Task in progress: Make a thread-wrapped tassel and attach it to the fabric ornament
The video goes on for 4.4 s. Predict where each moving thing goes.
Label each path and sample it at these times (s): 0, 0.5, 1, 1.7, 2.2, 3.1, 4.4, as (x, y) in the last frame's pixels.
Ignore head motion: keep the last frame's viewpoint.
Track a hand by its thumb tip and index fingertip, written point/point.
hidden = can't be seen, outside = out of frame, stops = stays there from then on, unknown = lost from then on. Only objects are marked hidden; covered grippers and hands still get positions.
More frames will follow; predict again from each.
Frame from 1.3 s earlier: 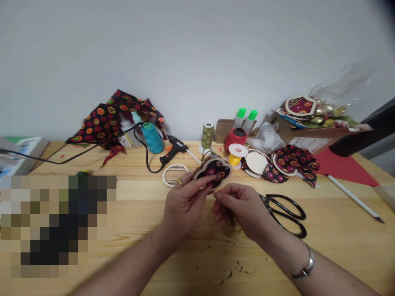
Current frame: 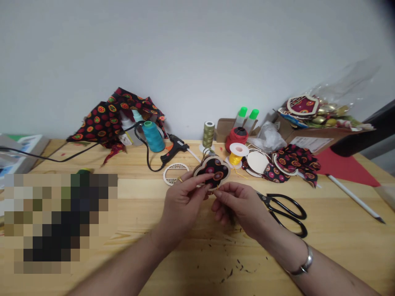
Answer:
left hand: (209, 185)/(214, 175) (209, 181)/(208, 171) (211, 183)/(210, 173) (211, 183)/(209, 172) (210, 183)/(210, 175) (218, 192)/(219, 187) (213, 191)/(221, 195)
right hand: (214, 190)/(216, 194) (219, 195)/(216, 193) (218, 200)/(213, 199) (219, 202)/(214, 201) (218, 194)/(216, 198) (223, 187)/(222, 192) (220, 193)/(216, 193)

